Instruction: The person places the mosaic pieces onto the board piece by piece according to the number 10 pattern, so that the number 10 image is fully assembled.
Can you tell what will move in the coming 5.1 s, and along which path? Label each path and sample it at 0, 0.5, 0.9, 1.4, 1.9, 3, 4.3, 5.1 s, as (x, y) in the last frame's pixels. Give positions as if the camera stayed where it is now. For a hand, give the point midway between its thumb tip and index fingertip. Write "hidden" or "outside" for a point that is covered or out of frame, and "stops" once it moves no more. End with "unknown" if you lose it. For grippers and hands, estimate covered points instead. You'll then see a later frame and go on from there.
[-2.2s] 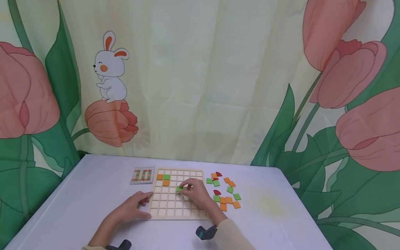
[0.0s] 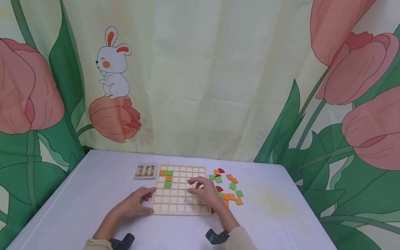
orange square tile: (226, 203) (226, 203) (225, 203) (225, 203) (224, 205) (202, 196) (176, 193) (167, 193)
right hand: (189, 186) (211, 193) (220, 199) (226, 203) (225, 205) (203, 197) (177, 193) (168, 194)

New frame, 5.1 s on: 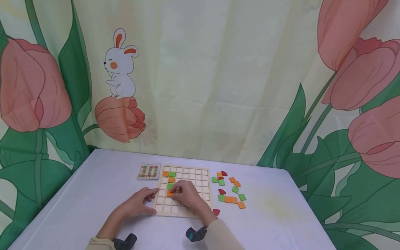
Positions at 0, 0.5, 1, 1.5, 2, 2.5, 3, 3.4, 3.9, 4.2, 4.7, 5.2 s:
green square tile: (221, 199) (221, 199) (221, 199) hidden hidden hidden (221, 197) (220, 198) (216, 196) (210, 195) (200, 194) (187, 196)
right hand: (171, 195) (171, 196) (183, 192) (197, 192) (208, 193) (218, 195) (221, 199) (221, 199) (217, 197) (210, 196) (201, 195) (188, 197)

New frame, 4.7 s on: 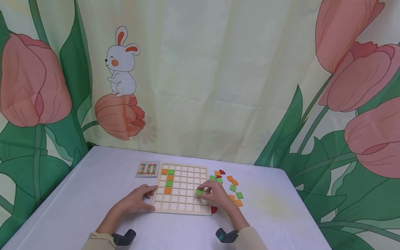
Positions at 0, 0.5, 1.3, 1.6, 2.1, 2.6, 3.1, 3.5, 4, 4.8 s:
green square tile: (199, 192) (186, 194) (169, 198) stops
right hand: (199, 193) (186, 195) (170, 200) (168, 200) (167, 201) (174, 198) (184, 196) (193, 196) (209, 196) (233, 201)

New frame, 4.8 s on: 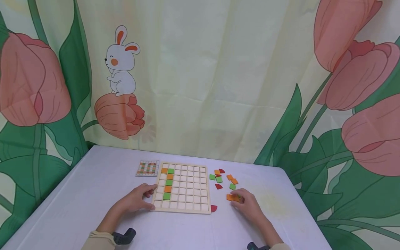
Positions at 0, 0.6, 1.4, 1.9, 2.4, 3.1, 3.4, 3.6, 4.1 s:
orange square tile: (240, 201) (242, 203) (230, 200) (215, 197) (202, 195) (185, 198) (180, 198) (178, 198) (175, 196)
right hand: (232, 199) (241, 204) (229, 200) (216, 197) (201, 196) (183, 199) (179, 199) (177, 200) (174, 199)

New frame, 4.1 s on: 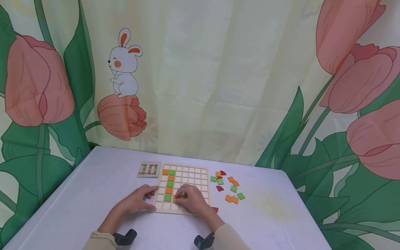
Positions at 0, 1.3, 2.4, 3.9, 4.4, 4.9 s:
orange square tile: (228, 199) (228, 199) hidden (227, 199) (220, 198) (208, 196)
right hand: (175, 200) (188, 197) (210, 200) (228, 200) (220, 198) (209, 197)

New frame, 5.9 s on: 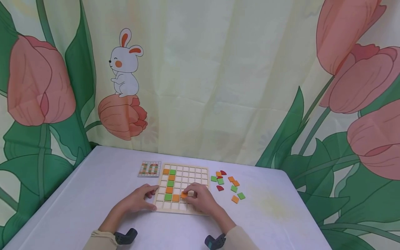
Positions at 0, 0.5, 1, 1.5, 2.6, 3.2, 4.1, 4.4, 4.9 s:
orange square tile: (184, 195) (175, 196) (164, 197) (160, 197) stops
red quarter-circle tile: (215, 210) (215, 210) (215, 210) (215, 210) (215, 210) (215, 209) (215, 208) (216, 207) (218, 200)
right hand: (184, 196) (174, 197) (165, 199) (161, 199) (176, 198) (195, 199) (213, 210) (214, 208) (219, 201)

